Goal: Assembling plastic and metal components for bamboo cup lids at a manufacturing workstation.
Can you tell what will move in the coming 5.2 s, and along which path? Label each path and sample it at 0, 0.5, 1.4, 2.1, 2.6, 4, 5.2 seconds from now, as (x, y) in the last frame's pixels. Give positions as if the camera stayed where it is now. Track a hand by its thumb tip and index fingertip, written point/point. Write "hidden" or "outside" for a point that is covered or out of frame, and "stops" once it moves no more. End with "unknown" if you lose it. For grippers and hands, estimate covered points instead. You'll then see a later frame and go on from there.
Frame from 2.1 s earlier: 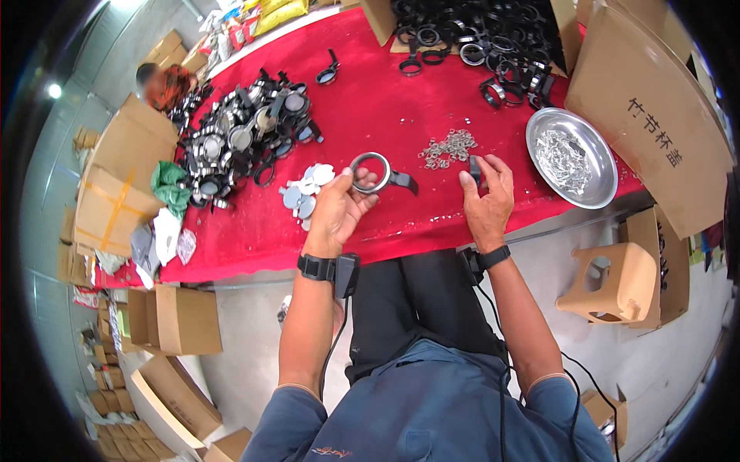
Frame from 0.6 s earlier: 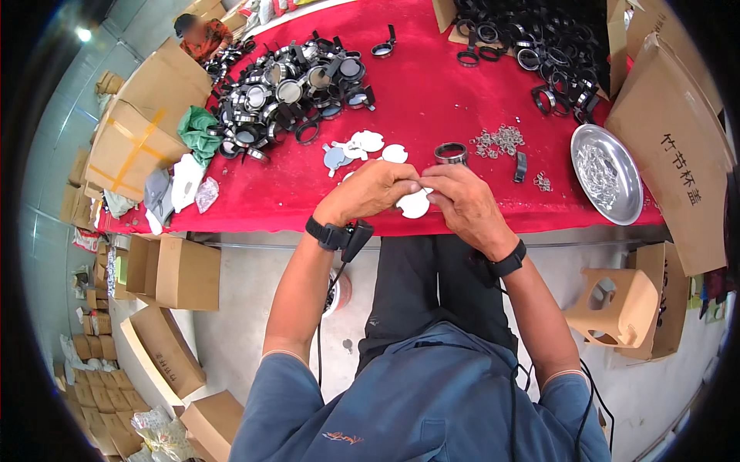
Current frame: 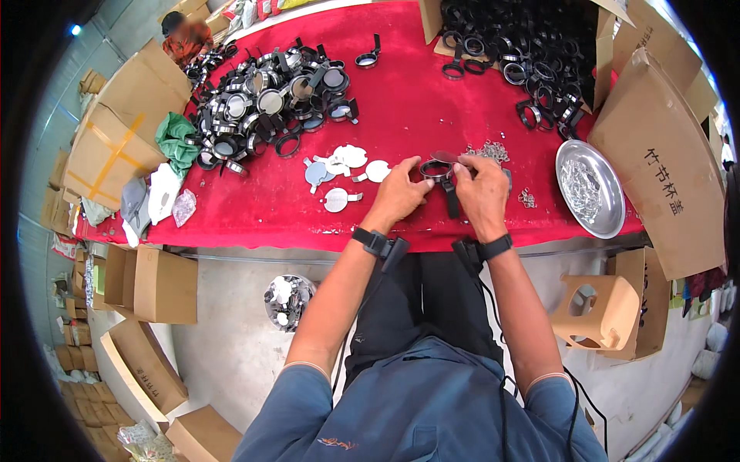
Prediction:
round metal lid disc with tab: (445, 159) (437, 165) (438, 168) (437, 171) (434, 171) (438, 168) (439, 165)
left hand: (429, 182)/(416, 159) (439, 179)/(427, 160) (440, 182)/(432, 164) (430, 181)/(429, 167) (442, 194)/(436, 165) (444, 203)/(437, 169) (445, 200)/(438, 165)
right hand: (460, 167)/(464, 161) (452, 173)/(454, 167) (451, 174)/(453, 168) (447, 173)/(451, 175) (439, 167)/(449, 170) (490, 157)/(490, 153) (489, 160)/(489, 158)

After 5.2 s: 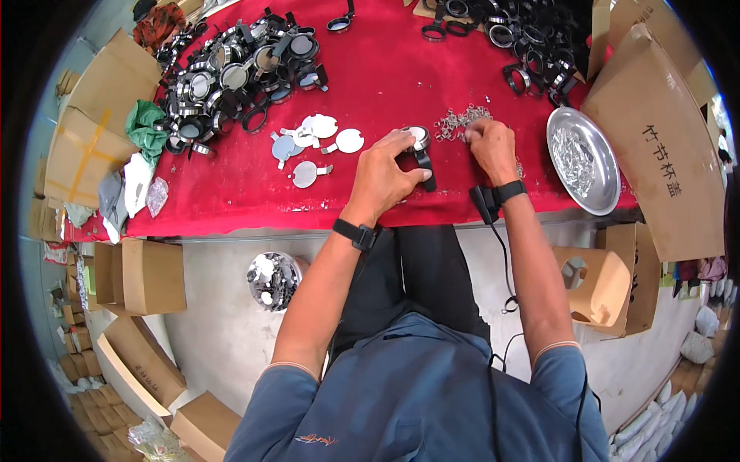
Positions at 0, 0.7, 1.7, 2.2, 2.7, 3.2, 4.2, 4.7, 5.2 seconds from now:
small wire spring: hidden hidden hidden hidden hidden (463, 118) (436, 154) (420, 147) (422, 146)
left hand: (423, 174)/(415, 136) (424, 178)/(413, 139) (424, 177)/(411, 139) (425, 177)/(412, 142) (426, 175)/(413, 139) (424, 173)/(412, 140) (425, 174)/(414, 138) (415, 155)/(417, 141) (417, 150)/(416, 138)
right hand: (472, 130)/(472, 127) (473, 130)/(473, 122) (472, 143)/(467, 135) (440, 124)/(436, 119) (454, 109)/(454, 111) (468, 114)/(470, 111) (444, 156)/(440, 147) (437, 151)/(428, 145) (432, 149)/(430, 139)

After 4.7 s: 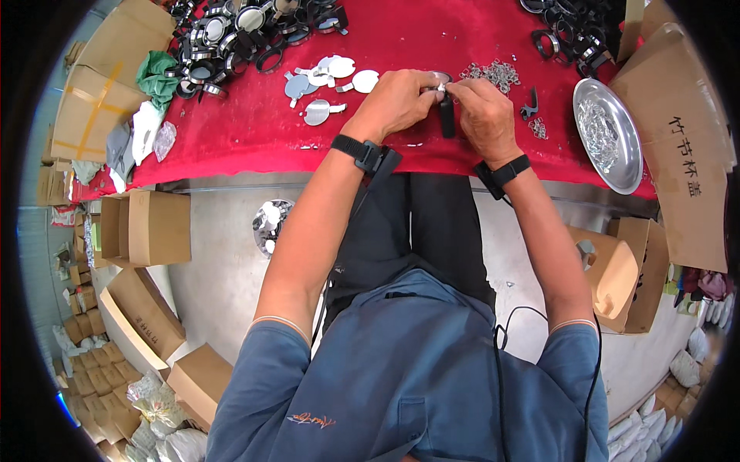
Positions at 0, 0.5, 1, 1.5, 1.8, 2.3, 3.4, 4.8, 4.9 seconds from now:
small metal hinge pin: hidden hidden hidden hidden hidden hidden (479, 102) (443, 91) (442, 92)
right hand: (460, 94)/(451, 86) (455, 91)/(454, 81) (455, 89)/(454, 76) (464, 98)/(460, 84) (569, 105)/(570, 94) (589, 142)/(590, 139) (486, 101)/(479, 96) (448, 91)/(444, 88) (448, 92)/(444, 91)

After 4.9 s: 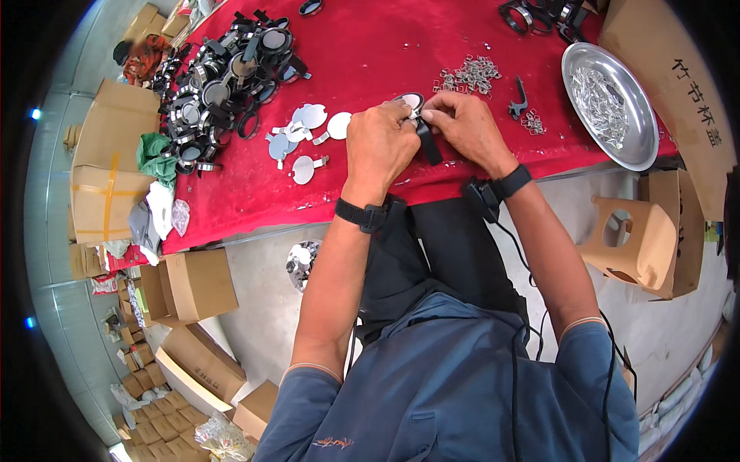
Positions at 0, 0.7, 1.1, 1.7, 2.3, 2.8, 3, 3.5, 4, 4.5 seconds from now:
black lid ring with steel band and handle: (516, 16) (516, 16) (516, 16) (516, 16) (516, 16) (516, 16) (516, 16) (516, 16) (513, 19) (371, 82)
black plastic handle piece: (519, 99) (519, 99) (521, 89) (506, 79) (436, 117) (438, 125) (492, 107) (511, 114) stops
left hand: (404, 120)/(407, 105) (408, 118)/(405, 102) (427, 141)/(406, 103) (443, 135)/(419, 102) (435, 130)/(421, 105) (437, 134)/(418, 105) (433, 141)/(409, 105) (320, 11)/outside (502, 18)/(514, 12) (357, 77)/(365, 84)
right hand: (425, 112)/(421, 111) (426, 128)/(420, 109) (502, 94)/(525, 85) (507, 87)/(510, 78) (434, 120)/(446, 111) (444, 123)/(445, 116) (488, 110)/(487, 102) (498, 106)/(501, 103) (497, 106)/(497, 98) (491, 95)/(508, 76)

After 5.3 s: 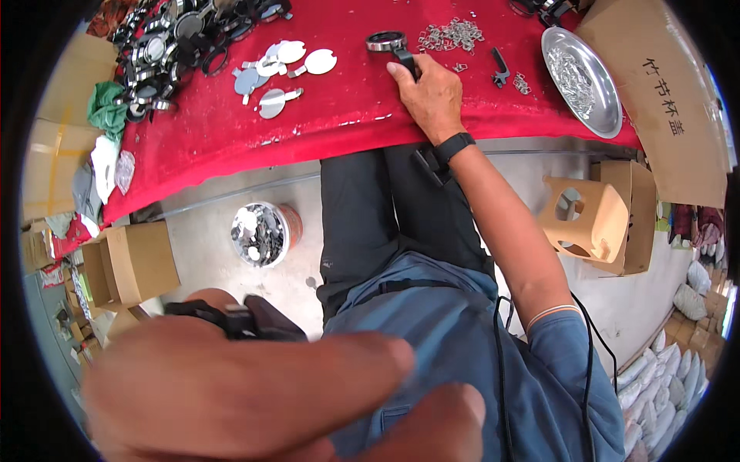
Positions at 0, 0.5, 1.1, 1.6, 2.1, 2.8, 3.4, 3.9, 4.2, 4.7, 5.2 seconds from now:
black lid ring with steel band and handle: (386, 42) (404, 35) (400, 34) (403, 34) (403, 34) (410, 34) (418, 40) (411, 40) (413, 43) (413, 41) (407, 43)
round metal lid disc with tab: (273, 103) (273, 103) (273, 103) (280, 103) (334, 103) (425, 30) (423, 36) (416, 36) (418, 39) (418, 38) (412, 40)
left hand: (464, 323)/(467, 274) (304, 238)/(283, 180) (188, 350)/(200, 300) (275, 115)/(264, 96) (328, 89)/(329, 84) (380, 24)/(374, 24) (416, 47)/(402, 29) (413, 48)/(395, 25) (412, 49)/(403, 27) (412, 49)/(404, 29) (408, 52)/(405, 36)
right hand: (393, 66)/(410, 68) (411, 64)/(427, 57) (412, 66)/(428, 55) (443, 82)/(459, 62) (385, 103)/(385, 73) (450, 21)/(448, 17) (439, 35)/(442, 30) (431, 38)/(437, 32) (429, 40)/(434, 35) (429, 41)/(434, 37) (426, 40)/(433, 41)

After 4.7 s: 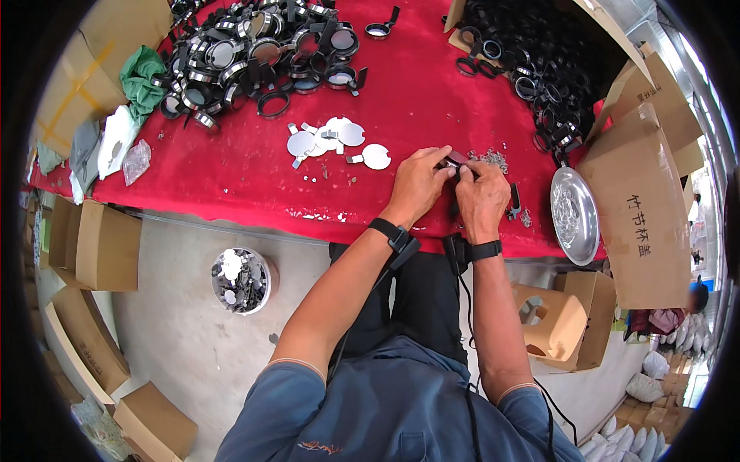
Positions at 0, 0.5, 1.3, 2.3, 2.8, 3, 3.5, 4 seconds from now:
black lid ring with steel band and handle: (453, 163) (448, 163) (426, 161) (436, 162) stops
round metal lid disc with tab: (456, 158) (449, 158) (418, 156) (430, 158) stops
small wire spring: hidden hidden hidden (473, 199) (493, 181) (489, 175) stops
left hand: (450, 169)/(448, 148) (446, 171)/(447, 154) (416, 158)/(417, 132) (425, 195)/(433, 159) stops
right hand: (467, 167)/(470, 163) (464, 165)/(468, 166) (431, 154)/(432, 155) (481, 198)/(483, 195) (496, 183)/(497, 182) (495, 176)/(495, 174) (485, 173)/(485, 172) (481, 176)/(481, 174)

